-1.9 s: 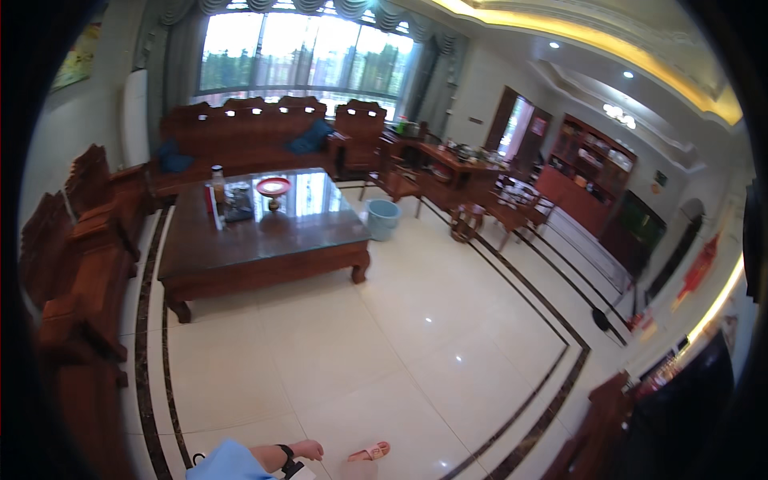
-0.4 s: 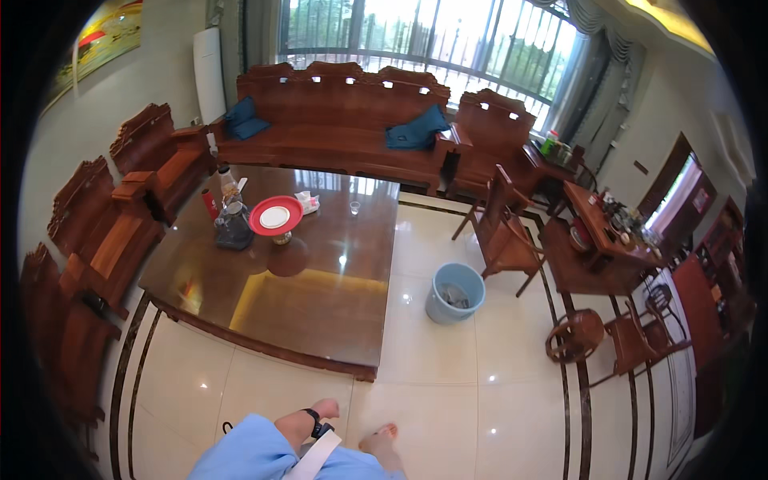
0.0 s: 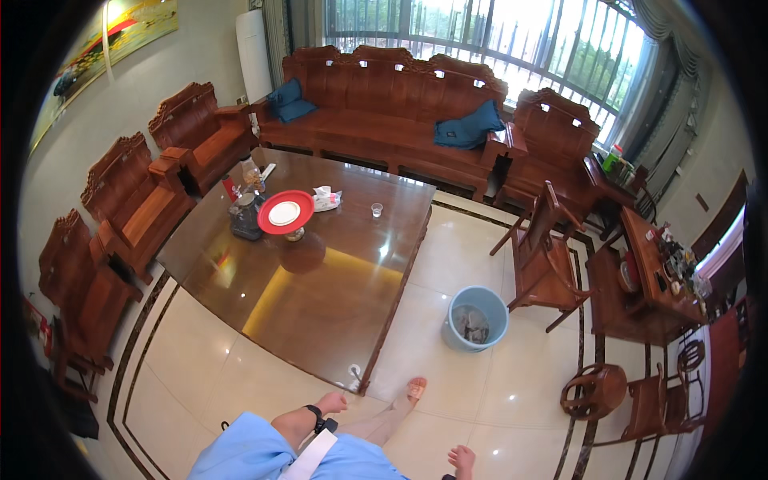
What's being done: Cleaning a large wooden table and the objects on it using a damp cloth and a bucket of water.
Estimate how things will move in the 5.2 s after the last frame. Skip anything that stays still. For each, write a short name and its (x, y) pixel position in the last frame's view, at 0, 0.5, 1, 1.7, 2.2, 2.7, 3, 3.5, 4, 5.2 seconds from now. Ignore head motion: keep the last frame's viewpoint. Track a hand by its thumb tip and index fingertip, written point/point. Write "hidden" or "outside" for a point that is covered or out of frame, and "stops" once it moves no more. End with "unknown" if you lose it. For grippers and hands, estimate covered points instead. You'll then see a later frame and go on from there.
gray cleaning cloth: (472, 324) (472, 324) (472, 324) (465, 335) (485, 317) (480, 304) (490, 308) (455, 348) (486, 301) (467, 344)
left hand: (347, 404)/(346, 402) (434, 354)/(429, 345) (475, 358)/(463, 342) (454, 349)/(452, 351) (474, 335)/(476, 343) (468, 333)/(465, 327) (472, 342)/(477, 338) (450, 359)/(447, 361) (492, 333)/(494, 325) (461, 354)/(455, 353)
right hand: (456, 445)/(455, 443) (491, 398)/(488, 399) (490, 350)/(488, 351) (480, 347)/(476, 346) (495, 335)/(489, 327) (489, 333)/(487, 326) (502, 324)/(500, 318) (463, 358)/(461, 360) (506, 329)/(498, 322) (462, 355)/(462, 352)

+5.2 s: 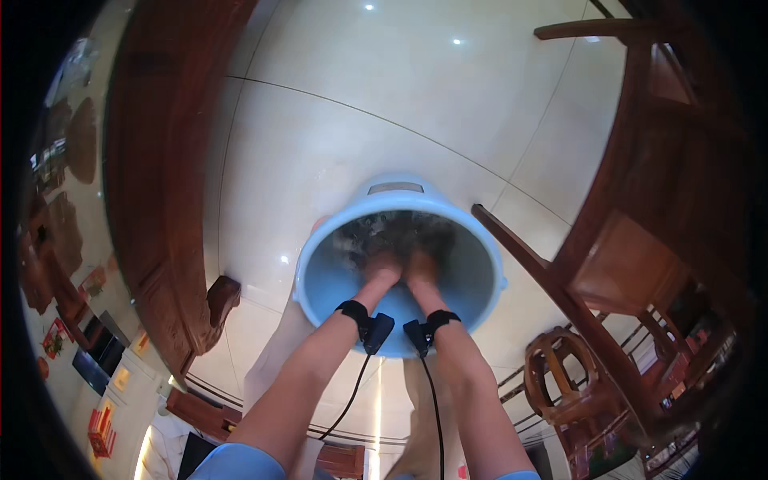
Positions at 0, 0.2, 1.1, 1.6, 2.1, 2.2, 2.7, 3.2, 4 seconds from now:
gray cleaning cloth: (402, 242) (397, 274) (400, 327) (408, 325) (414, 284) (415, 304) (410, 407) (419, 438) (420, 322)
left hand: (387, 255)/(381, 240) (410, 284)/(421, 289) (396, 342)/(411, 332) (418, 349)/(421, 332) (416, 322)/(402, 277) (421, 326)/(410, 288) (377, 385)/(422, 396) (402, 434)/(444, 415) (440, 343)/(416, 316)
right hand: (389, 255)/(396, 240) (394, 326)/(403, 304) (439, 296)/(396, 288) (412, 285)/(410, 268) (408, 264)/(425, 262) (410, 270)/(418, 266) (461, 369)/(427, 350) (427, 409)/(429, 388) (406, 278)/(406, 297)

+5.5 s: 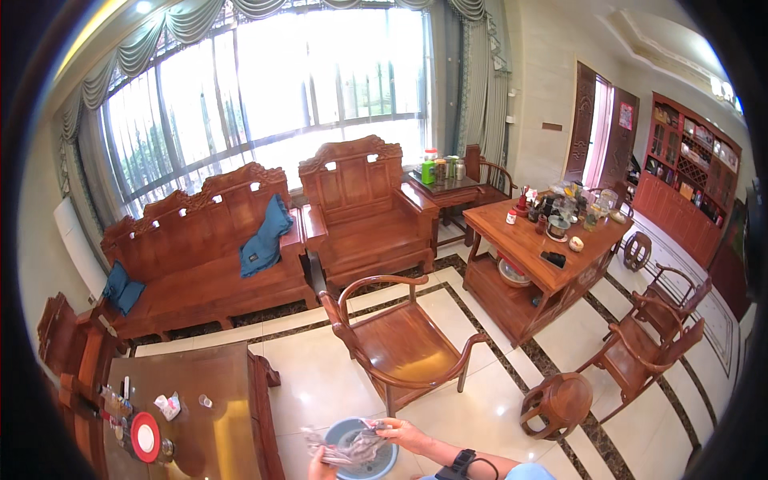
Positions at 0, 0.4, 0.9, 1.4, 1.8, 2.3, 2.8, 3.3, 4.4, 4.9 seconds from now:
gray cleaning cloth: (353, 450) (356, 446) (275, 439) outside outside outside hidden outside outside (228, 414)
left hand: (323, 446)/(323, 443) (353, 460)/(350, 442) outside/(329, 477) outside outside unknown
right hand: (377, 429)/(369, 423) (370, 457)/(362, 451) (274, 454)/(272, 453) outside outside outside unknown

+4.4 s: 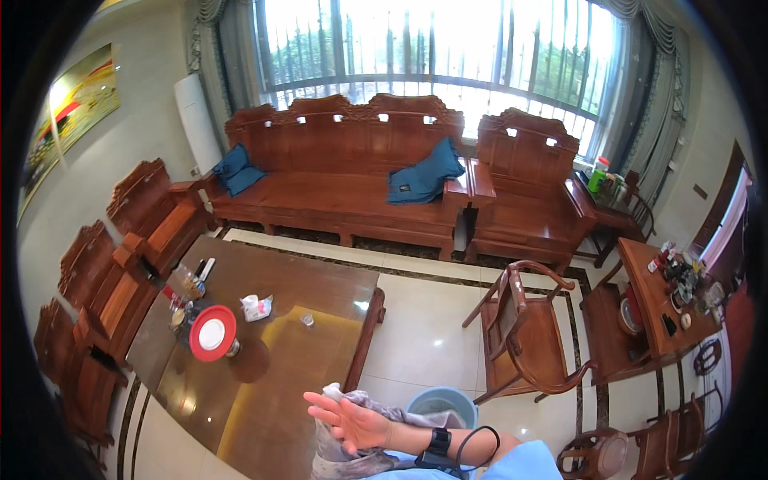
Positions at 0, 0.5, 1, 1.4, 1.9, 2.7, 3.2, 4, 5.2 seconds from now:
gray cleaning cloth: (348, 450) (360, 357) (428, 251) (475, 219) (506, 177) (570, 211) (607, 213) (621, 191) (613, 189)
left hand: (340, 424)/(339, 411) (393, 339)/(400, 332) (454, 254)/(459, 254) (490, 224)/(499, 220) (512, 180)/(518, 184) (555, 197)/(556, 200) (566, 220)/(563, 222) (607, 193)/(608, 179) (608, 193)/(605, 179)
right hand: (347, 395)/(305, 395) (398, 299)/(370, 298) (476, 198)/(458, 191) (514, 200)/(498, 192) (522, 207)/(511, 215) (584, 211)/(575, 211) (612, 210)/(606, 209) (623, 186)/(621, 185) (611, 185)/(612, 183)

